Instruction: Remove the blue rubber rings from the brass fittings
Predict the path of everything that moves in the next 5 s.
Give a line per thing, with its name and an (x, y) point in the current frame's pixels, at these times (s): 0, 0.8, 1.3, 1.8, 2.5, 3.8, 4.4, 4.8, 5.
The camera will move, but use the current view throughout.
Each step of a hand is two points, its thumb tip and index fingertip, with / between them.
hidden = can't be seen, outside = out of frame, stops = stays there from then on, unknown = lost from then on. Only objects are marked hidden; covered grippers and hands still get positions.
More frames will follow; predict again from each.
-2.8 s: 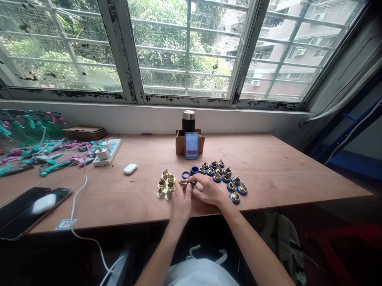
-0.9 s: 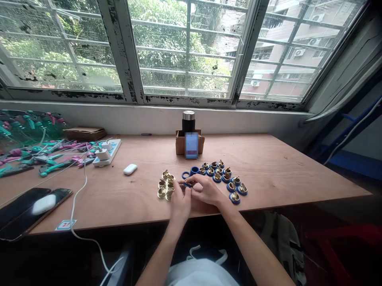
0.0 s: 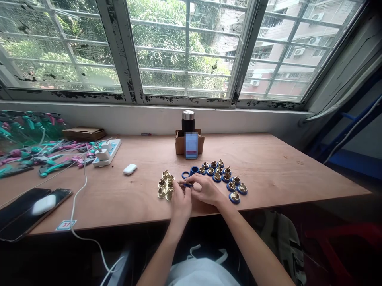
blue rubber ring: (189, 185) (188, 184) (188, 182) (188, 185) (192, 187) (190, 179) (191, 176) stops
right hand: (191, 188)/(184, 184) (190, 187)/(184, 181) (191, 187)/(185, 180) (190, 190)/(184, 183) (187, 195)/(189, 186) (193, 185)/(188, 179) (193, 179)/(192, 176) (193, 179)/(192, 176) (194, 177)/(194, 173)

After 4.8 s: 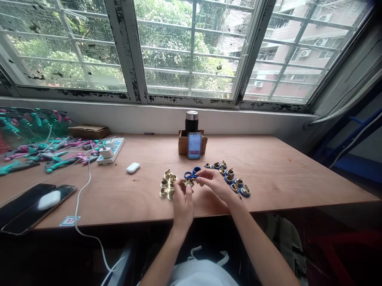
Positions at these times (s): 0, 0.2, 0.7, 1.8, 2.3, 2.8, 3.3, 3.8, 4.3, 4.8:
brass fitting: (189, 184) (188, 183) (191, 184) (196, 185) (200, 192) (161, 200) (164, 200) stops
blue rubber ring: (194, 176) (195, 174) (200, 165) (198, 168) stops
brass fitting: (238, 198) (238, 198) (238, 198) (238, 198) (238, 198) (238, 198) (238, 198) (238, 198) (227, 196) (215, 196)
blue rubber ring: (238, 201) (238, 201) (238, 201) (238, 201) (238, 201) (238, 201) (238, 201) (238, 201) (227, 201) (213, 198)
left hand: (188, 184)/(187, 181) (187, 184)/(186, 181) (194, 186)/(188, 182) (200, 190)/(194, 185) (205, 194)/(203, 185) (167, 203)/(167, 198) (168, 205)/(164, 197) (168, 202)/(163, 193) (189, 192)/(180, 205) (205, 193)/(201, 197)
right hand: (196, 180)/(195, 177) (197, 177)/(197, 174) (203, 170)/(200, 168) (201, 172)/(199, 169) (201, 170)/(201, 167) (213, 164)/(213, 159) (229, 159)/(229, 153) (229, 179)/(228, 179) (222, 200)/(221, 194) (213, 205)/(213, 196)

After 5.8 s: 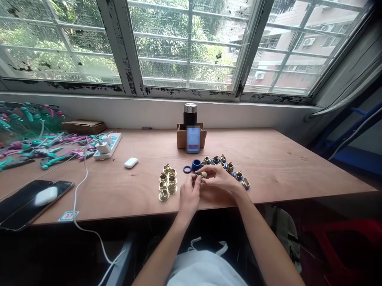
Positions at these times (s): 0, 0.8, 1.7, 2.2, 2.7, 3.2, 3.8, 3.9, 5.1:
brass fitting: (203, 175) (202, 175) (196, 176) (195, 176) (195, 176) (195, 177) (195, 177) stops
left hand: (202, 176)/(203, 179) (202, 177)/(202, 180) (198, 176)/(194, 175) (197, 176)/(194, 174) (196, 175)/(194, 174) (195, 175)/(195, 175) (194, 175)/(195, 176) (196, 176)/(195, 176) (191, 178)/(192, 175)
right hand: (202, 181)/(196, 176) (202, 181)/(196, 175) (198, 181)/(194, 176) (198, 180)/(191, 173) (197, 181)/(190, 172) (200, 179)/(190, 173) (200, 178)/(191, 172) (199, 179)/(191, 171) (196, 183)/(188, 175)

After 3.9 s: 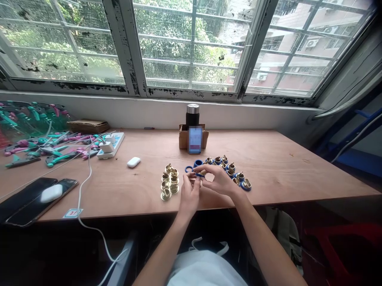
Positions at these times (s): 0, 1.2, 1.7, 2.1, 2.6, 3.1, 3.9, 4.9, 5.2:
brass fitting: (198, 177) (200, 176) (202, 179) (201, 179) (198, 178) (197, 179) (196, 178) (183, 175) (181, 177)
blue rubber ring: (199, 175) (197, 178) (199, 179) (199, 180) (210, 161) (200, 161) (199, 162) hidden hidden
left hand: (198, 176)/(197, 176) (193, 178)/(194, 175) (195, 177)/(195, 175) (194, 177)/(197, 176) (192, 176)/(197, 175) (193, 177)/(197, 175) (193, 175)/(194, 173) (200, 184)/(202, 200) (202, 185)/(201, 200)
right hand: (201, 179)/(193, 171) (198, 183)/(190, 175) (199, 186)/(194, 176) (198, 186)/(197, 178) (206, 167)/(207, 157) (201, 164)/(198, 159) (202, 163)/(200, 158) (186, 169)/(185, 172) (182, 172)/(181, 174)

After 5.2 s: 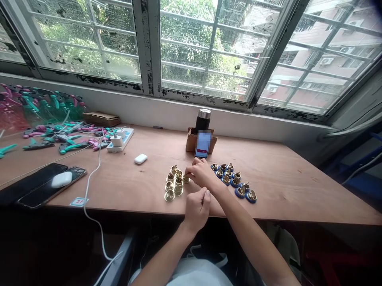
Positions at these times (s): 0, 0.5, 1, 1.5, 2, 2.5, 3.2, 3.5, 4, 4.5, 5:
brass fitting: (226, 179) (223, 181) (220, 184) (216, 181) (208, 181) (206, 180) stops
blue rubber ring: (226, 182) (221, 184) (218, 185) (213, 181) (206, 181) stops
left hand: (208, 191)/(205, 205) (207, 187)/(208, 203) (208, 185)/(208, 197) (206, 182)/(207, 189) (206, 181)/(208, 186) (203, 180)/(205, 182) (205, 182)/(206, 184) (203, 183)/(202, 183) (201, 183)/(198, 178) stops
right hand: (188, 174)/(186, 176) (214, 171)/(211, 168) (219, 189)/(215, 182) (214, 185)/(210, 180) (205, 186)/(201, 179) (204, 185)/(200, 178) (205, 185)/(201, 180) stops

